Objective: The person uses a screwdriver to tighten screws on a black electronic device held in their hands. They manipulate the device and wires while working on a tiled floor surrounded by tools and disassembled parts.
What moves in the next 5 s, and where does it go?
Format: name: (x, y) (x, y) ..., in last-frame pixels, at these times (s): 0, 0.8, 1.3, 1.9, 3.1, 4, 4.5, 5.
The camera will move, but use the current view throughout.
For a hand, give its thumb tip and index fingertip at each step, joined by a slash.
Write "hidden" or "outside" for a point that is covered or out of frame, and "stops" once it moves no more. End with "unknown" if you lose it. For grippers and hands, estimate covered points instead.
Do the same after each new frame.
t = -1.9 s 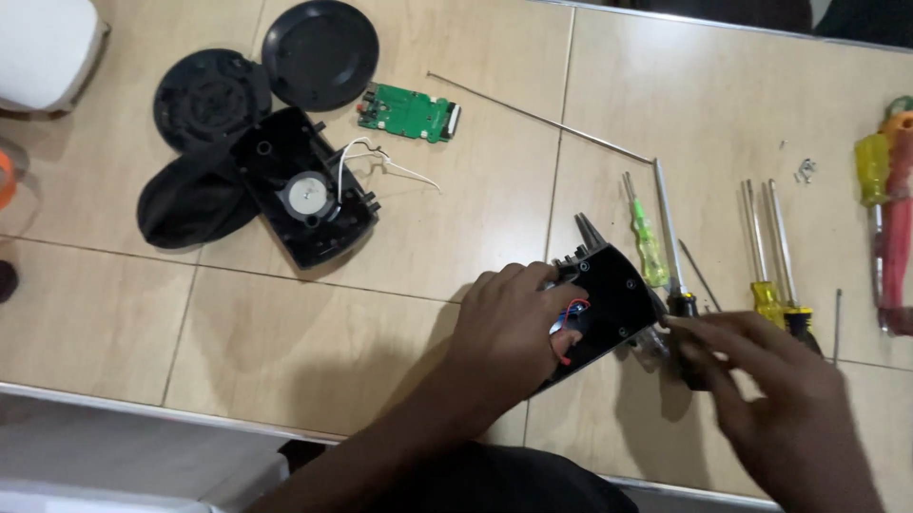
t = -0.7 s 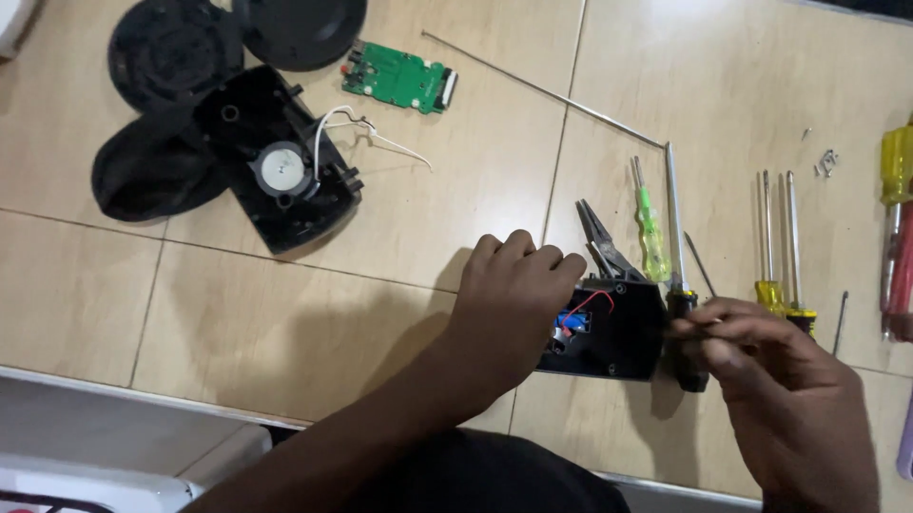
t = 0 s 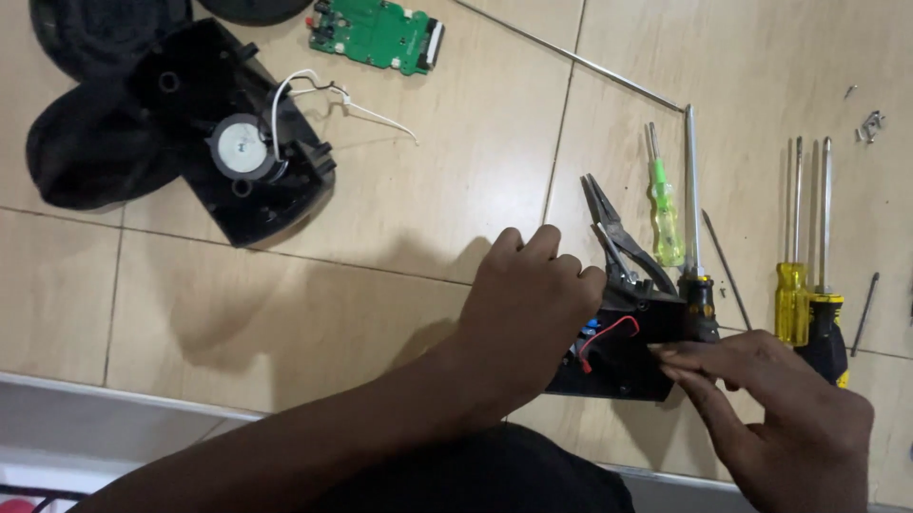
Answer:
black device housing with blue battery and red wire: (599, 348) (606, 349) (606, 346) (609, 336) (616, 343) (614, 331) stops
small black screwdriver: (659, 355) (638, 347) (635, 354) (637, 338) (639, 341) (622, 334) (635, 343) (638, 338)
left hand: (538, 307)/(568, 309) (557, 303)/(580, 297) (563, 325)/(581, 306) (555, 306)/(578, 301) (574, 304)/(598, 296) (572, 278)/(596, 272) (551, 280)/(583, 284) (538, 288)/(572, 300)
right hand: (672, 363)/(665, 355) (655, 353)/(648, 342) (667, 356)/(647, 356) (655, 353)/(649, 332) (685, 375)/(637, 331) (661, 376)/(631, 337) (661, 357)/(640, 339) (656, 353)/(640, 337)

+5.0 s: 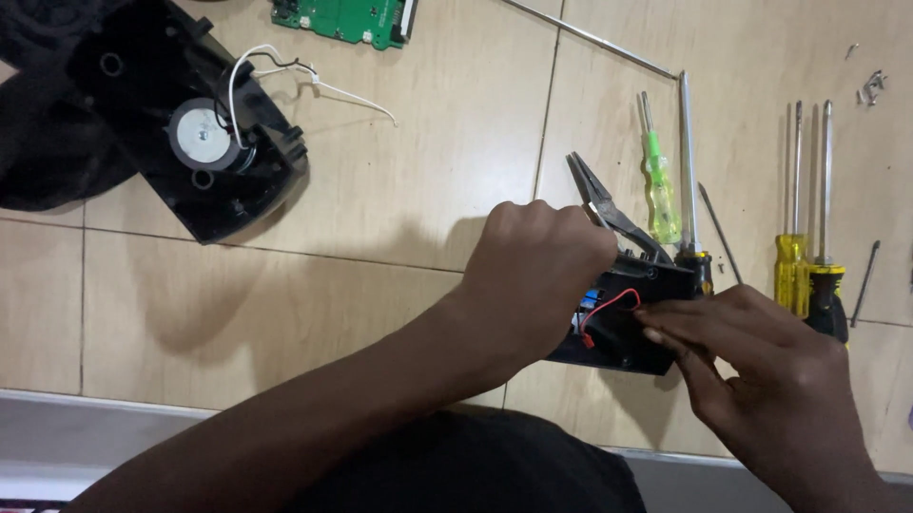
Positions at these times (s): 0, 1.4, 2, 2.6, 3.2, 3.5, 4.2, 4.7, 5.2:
black device housing with blue battery and red wire: (605, 316) (605, 308) (599, 310) (598, 314) (584, 325) (579, 325) (572, 345) (576, 337) (576, 337)
small black screwdriver: (636, 321) (630, 325) (665, 349) (675, 374) (695, 370) (699, 381) (719, 383) (757, 200) (742, 144)
left hand: (530, 271)/(566, 283) (544, 266)/(569, 269) (543, 270)/(559, 285) (546, 288)/(650, 272) (641, 318)/(589, 320) (633, 330)/(618, 314) (658, 299)/(695, 296) (726, 213)/(726, 194) (751, 174)/(703, 143)
right hand: (656, 336)/(638, 320) (672, 333)/(639, 324) (681, 366)/(665, 357) (681, 377)/(673, 369) (692, 373)/(688, 368) (704, 385)/(694, 381) (752, 388)/(710, 385) (794, 228)/(776, 204) (761, 190)/(737, 163)

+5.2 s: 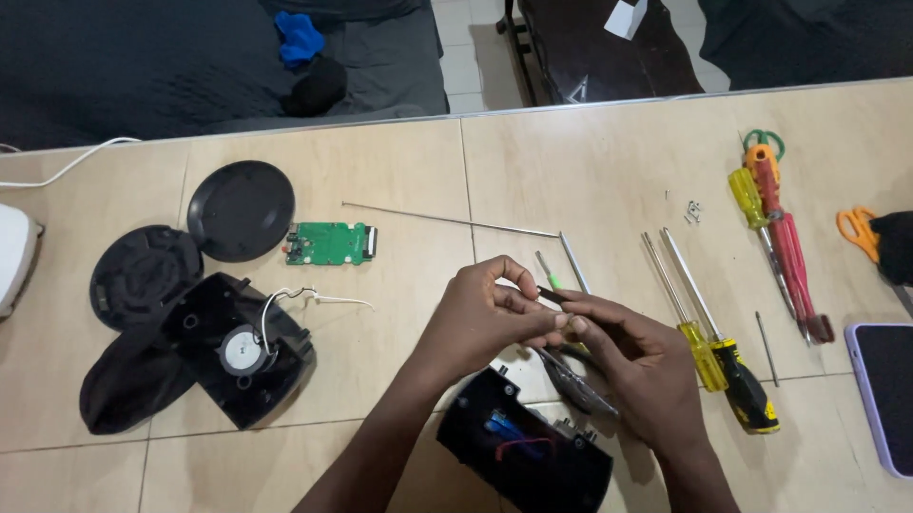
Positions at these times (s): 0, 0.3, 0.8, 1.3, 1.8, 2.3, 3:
black device housing with blue battery and red wire: (522, 446) (522, 446) (536, 429) (531, 451) (530, 455) (530, 455) (539, 441)
small black screwdriver: (556, 298) (585, 288) (693, 194) (725, 189) (660, 425) (597, 488) (596, 475)
left hand: (561, 316)/(532, 303) (568, 313)/(553, 294) (528, 413)/(532, 401) (468, 432)/(505, 436) (487, 451)/(492, 443) (502, 472)/(493, 453) (508, 473)/(490, 460)
right hand: (574, 323)/(561, 308) (586, 302)/(592, 287) (691, 209)/(688, 201) (720, 205)/(740, 187) (652, 423)/(657, 423) (593, 494)/(590, 487) (594, 479)/(588, 470)

